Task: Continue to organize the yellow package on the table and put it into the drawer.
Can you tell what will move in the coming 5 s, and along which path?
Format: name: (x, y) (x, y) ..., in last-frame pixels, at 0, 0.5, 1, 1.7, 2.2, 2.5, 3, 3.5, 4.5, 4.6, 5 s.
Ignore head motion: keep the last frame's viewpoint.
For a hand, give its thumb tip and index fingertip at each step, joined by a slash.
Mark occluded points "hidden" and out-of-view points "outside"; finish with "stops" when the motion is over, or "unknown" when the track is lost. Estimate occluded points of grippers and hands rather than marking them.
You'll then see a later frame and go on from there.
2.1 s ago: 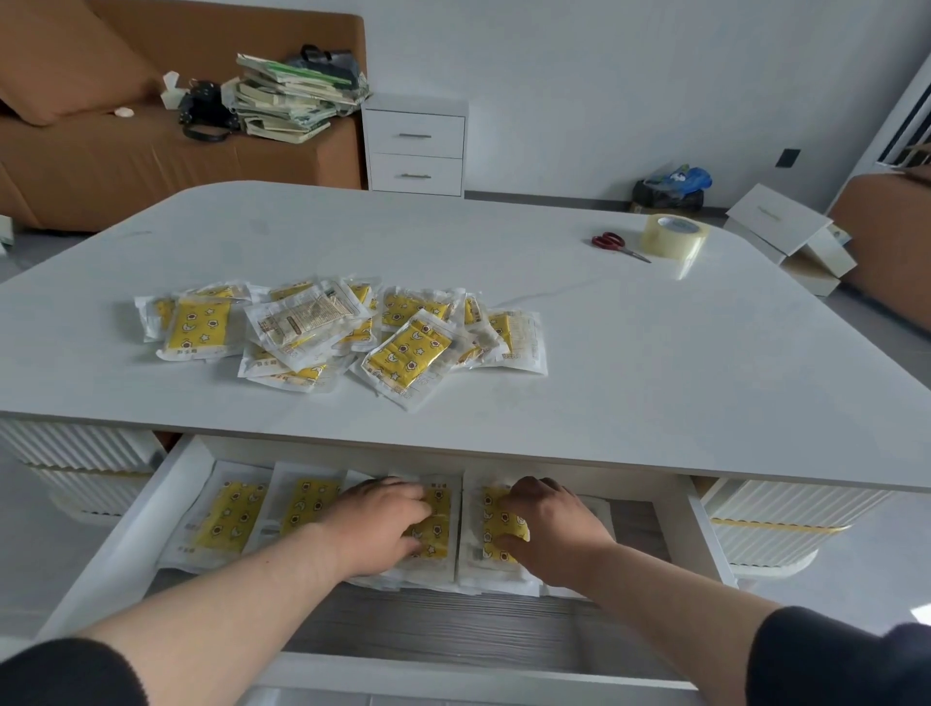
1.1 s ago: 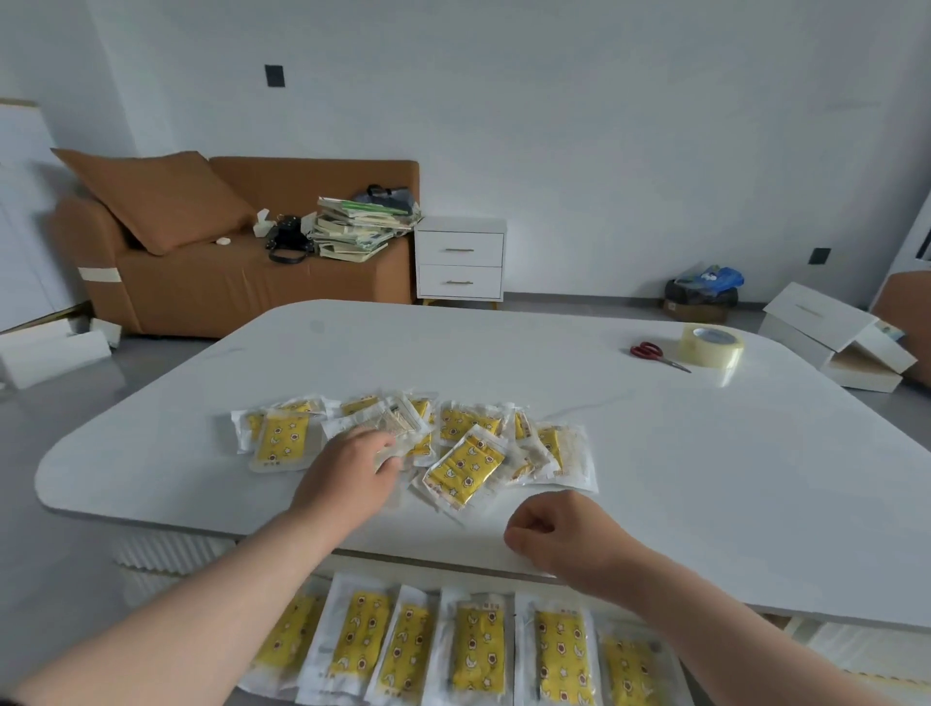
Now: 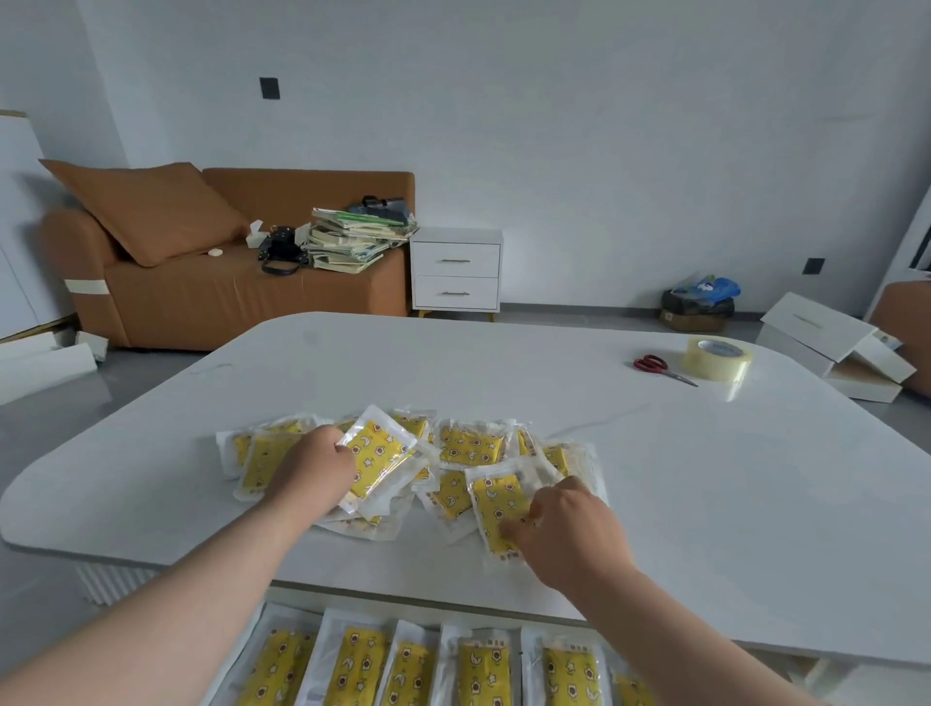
yellow packets in clear wrappers: (371, 454) (379, 469) (365, 471) (363, 473) (357, 465) (364, 447) (452, 512) (394, 656) (340, 668) (341, 671) (350, 697)
yellow packets in clear wrappers: (502, 509) (511, 519) (494, 456) (481, 460) (513, 443) (544, 436) (650, 558) (633, 699) (418, 679) stops
left hand: (332, 451)/(333, 458) (388, 479)/(352, 467) (373, 470)/(367, 467) (369, 468)/(363, 464) (362, 458)/(353, 459) (376, 429)/(364, 429) (468, 502)/(440, 485) (405, 678)/(407, 669) (314, 669)/(306, 636) (313, 665)/(310, 642) (307, 661)/(313, 648)
right hand: (502, 511)/(530, 517) (533, 514)/(544, 507) (511, 428)/(498, 434) (451, 466)/(470, 428) (483, 440)/(511, 414) (531, 411)/(544, 428) (662, 553)/(643, 559) (647, 702)/(634, 696) (449, 674)/(452, 652) (432, 665)/(439, 648) (439, 659)/(450, 639)

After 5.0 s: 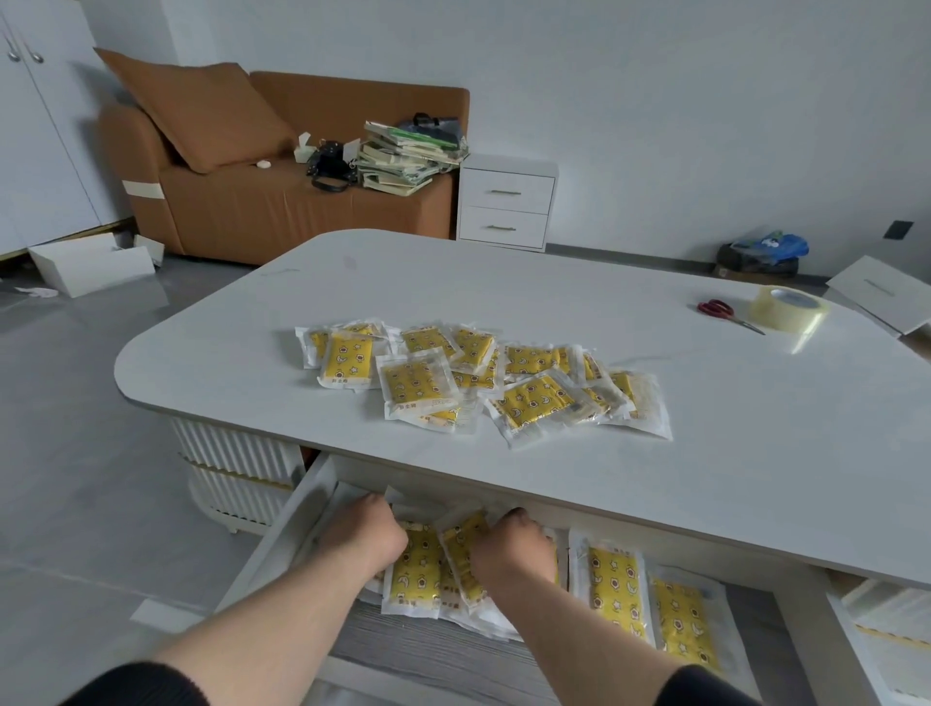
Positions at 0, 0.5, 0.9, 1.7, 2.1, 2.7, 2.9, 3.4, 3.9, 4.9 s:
yellow packets in clear wrappers: (415, 563) (414, 565) (412, 557) (411, 552) (416, 549) (415, 551) (415, 549) (412, 540) stops
yellow packets in clear wrappers: (416, 383) (416, 383) (416, 383) (416, 383) (416, 383) (416, 383) (416, 383) (416, 383) (428, 378) (413, 403)
yellow packets in clear wrappers: (532, 402) (532, 402) (532, 402) (532, 402) (532, 402) (532, 402) (532, 402) (532, 402) (532, 400) (558, 421)
left hand: (383, 528)/(385, 520) (411, 589)/(435, 521) (401, 598)/(440, 530) (410, 593)/(435, 514) (418, 572)/(433, 509) (412, 555)/(426, 521) (415, 548)/(428, 511) (469, 441)/(476, 438) (434, 379)/(435, 376) (433, 414)/(392, 367)
right hand: (499, 542)/(505, 529) (483, 575)/(475, 524) (470, 605)/(469, 532) (467, 607)/(466, 532) (462, 583)/(471, 525) (471, 558)/(477, 523) (469, 557)/(471, 524) (563, 453)/(551, 452) (542, 427)/(529, 396) (579, 427)/(598, 398)

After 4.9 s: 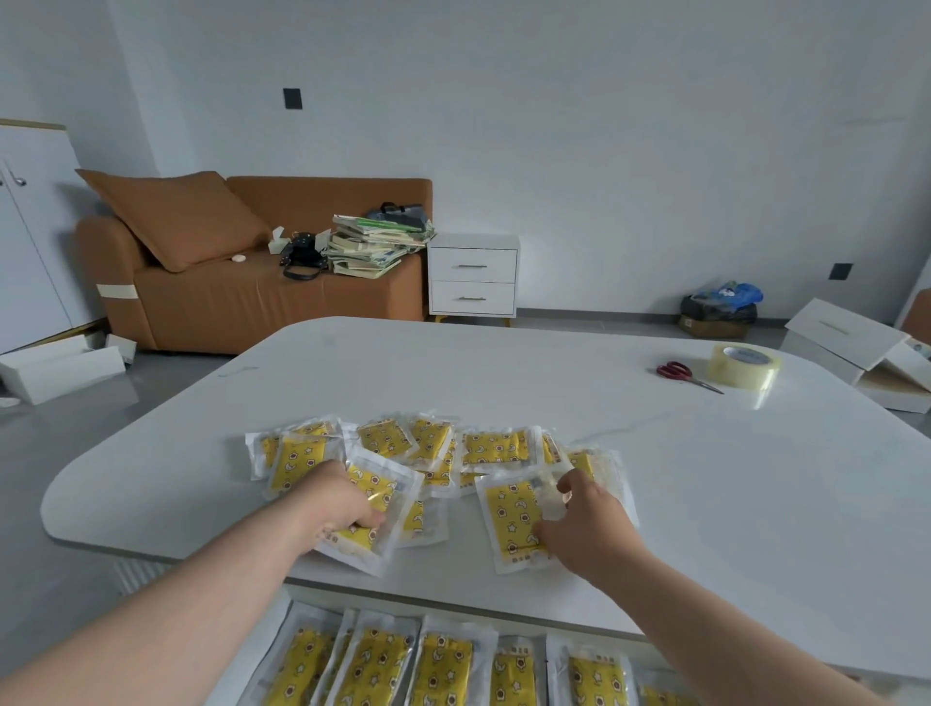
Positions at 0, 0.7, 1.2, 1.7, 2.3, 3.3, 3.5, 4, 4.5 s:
yellow packets in clear wrappers: (367, 508) (397, 552) (391, 573) (443, 511) (458, 506) (355, 462) (357, 460) (360, 467) (398, 527)
yellow packets in clear wrappers: (516, 517) (568, 495) (574, 498) (596, 482) (595, 489) (489, 454) (485, 468) (491, 451) (581, 512)
left hand: (384, 523)/(342, 472) (408, 550)/(413, 522) (403, 573)/(423, 516) (442, 498)/(427, 479) (480, 511)/(455, 482) (375, 455)/(370, 453) (379, 453)/(373, 452) (380, 461)/(376, 459) (405, 532)/(416, 527)
right hand: (536, 523)/(555, 487) (612, 506)/(585, 481) (617, 505)/(589, 481) (640, 496)/(620, 481) (639, 490)/(616, 483) (506, 438)/(498, 440) (497, 461)/(496, 451) (501, 448)/(498, 425) (584, 520)/(581, 492)

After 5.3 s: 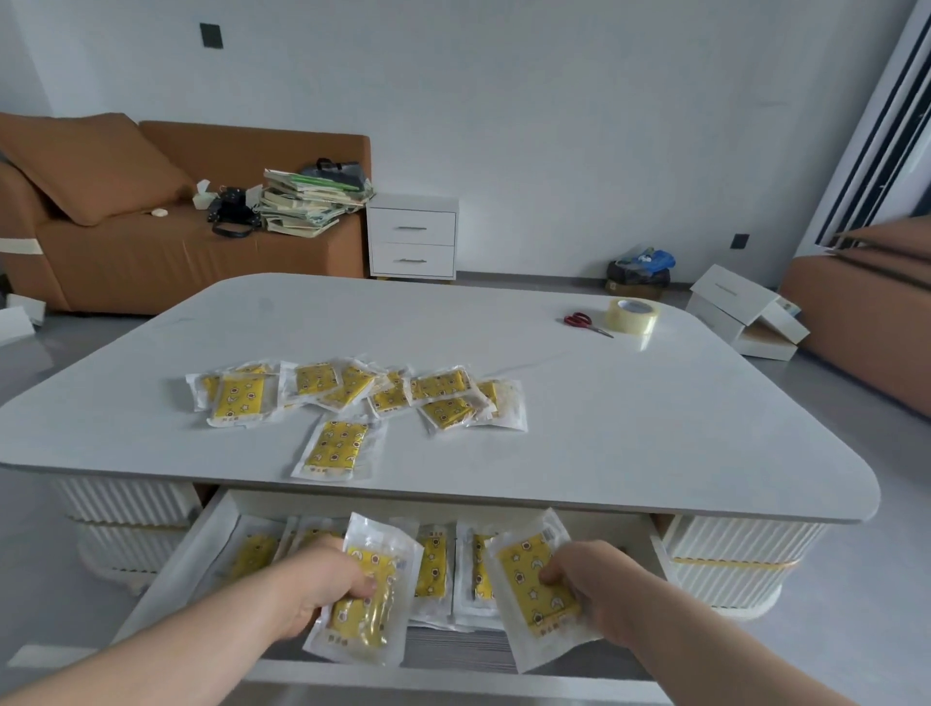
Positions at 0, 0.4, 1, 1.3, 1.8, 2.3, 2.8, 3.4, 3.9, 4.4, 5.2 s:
yellow packets in clear wrappers: (365, 591) (390, 575) (389, 572) (383, 565) (372, 566) (345, 554) (236, 568) (245, 561) (249, 561) (248, 543) (247, 561)
yellow packets in clear wrappers: (538, 585) (575, 569) (553, 567) (554, 570) (550, 571) (534, 541) stops
left hand: (378, 600)/(362, 576) (402, 582)/(389, 565) (397, 578)/(398, 562) (390, 569)/(391, 556) (379, 573)/(381, 556) (349, 557)/(353, 543) (246, 570)/(230, 553) (251, 556)/(227, 525) (258, 539)/(248, 514) (294, 612)/(336, 539) (246, 592)/(284, 517)
right hand: (548, 589)/(544, 576) (588, 569)/(583, 565) (562, 573)/(569, 566) (569, 569)/(585, 558) (562, 617)/(545, 550) (512, 569)/(506, 558) (419, 550)/(411, 543) (415, 565)/(410, 559) stops

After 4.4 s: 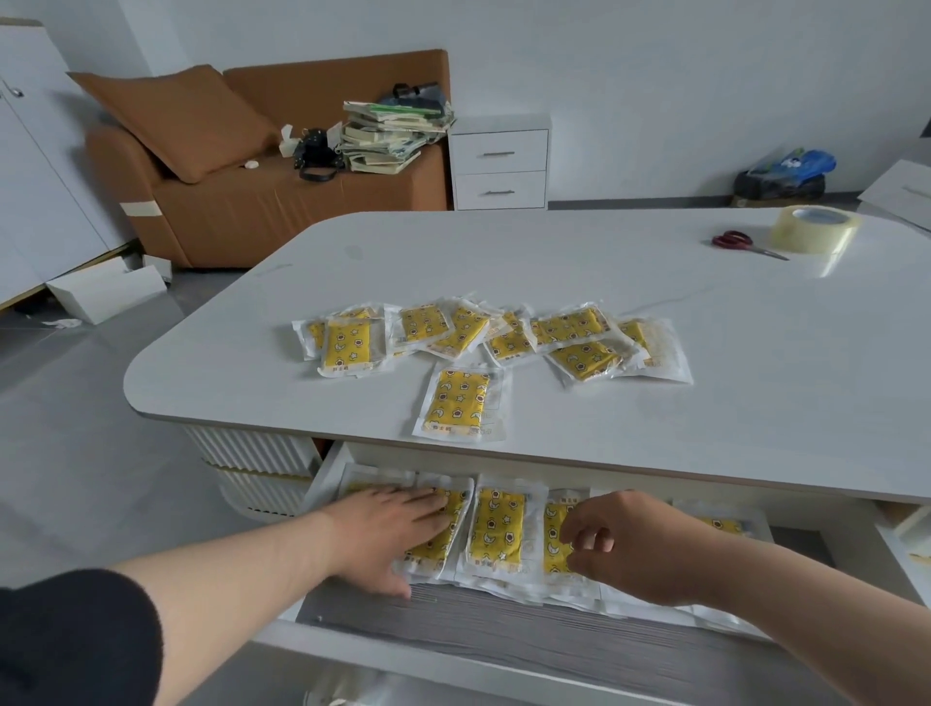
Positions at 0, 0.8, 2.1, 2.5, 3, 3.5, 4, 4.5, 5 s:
yellow packets in clear wrappers: (458, 400) (458, 400) (458, 400) (464, 398) (430, 381) (331, 334) (351, 342) (339, 321) (368, 358)
yellow packets in clear wrappers: (567, 326) (567, 326) (567, 326) (567, 326) (567, 326) (548, 330) (605, 319) (599, 334) (573, 349)
left hand: (424, 578)/(460, 502) (374, 552)/(403, 474) (410, 507)/(389, 497) (473, 378)/(431, 392) (444, 391)/(421, 364) (341, 347)/(328, 342) (360, 347)/(345, 337) (354, 332)/(351, 321) (390, 364)/(372, 349)
right hand: (560, 550)/(551, 538) (565, 548)/(555, 537) (555, 521)/(541, 506) (581, 406)/(571, 396) (601, 343)/(591, 344) (557, 324)/(548, 317) (592, 312)/(618, 304) (581, 327)/(601, 332) (584, 345)/(591, 325)

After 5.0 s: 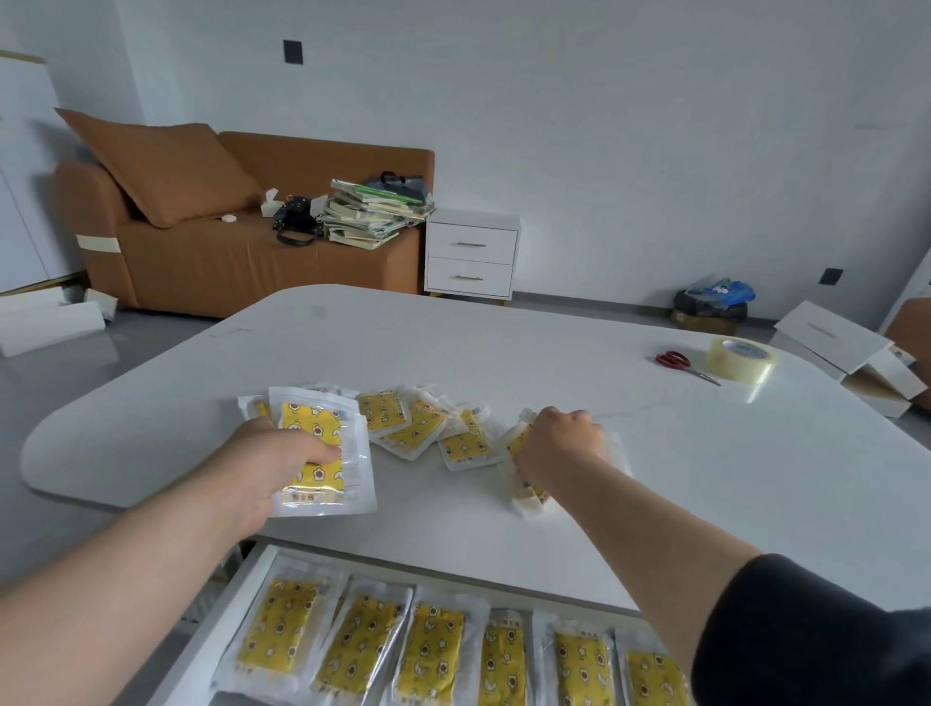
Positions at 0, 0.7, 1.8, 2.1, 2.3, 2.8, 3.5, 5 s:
yellow packets in clear wrappers: (316, 451) (317, 481) (259, 657) (283, 657) (335, 657) (348, 648) (355, 636) (352, 644)
yellow packets in clear wrappers: (527, 459) (531, 469) (494, 685) (452, 689) (454, 664) (442, 651) stops
left hand: (339, 463)/(322, 443) (323, 483)/(330, 471) (251, 669)/(263, 640) (279, 669)/(266, 624) (325, 655)/(314, 610) (315, 619)/(315, 585) (325, 610)/(327, 573) outside/(378, 608)
right hand: (538, 457)/(545, 435) (546, 459)/(555, 449) (509, 672)/(506, 644) (473, 698)/(462, 690) (498, 680)/(487, 679) (480, 647)/(482, 614) (465, 624)/(495, 593) outside/(432, 624)

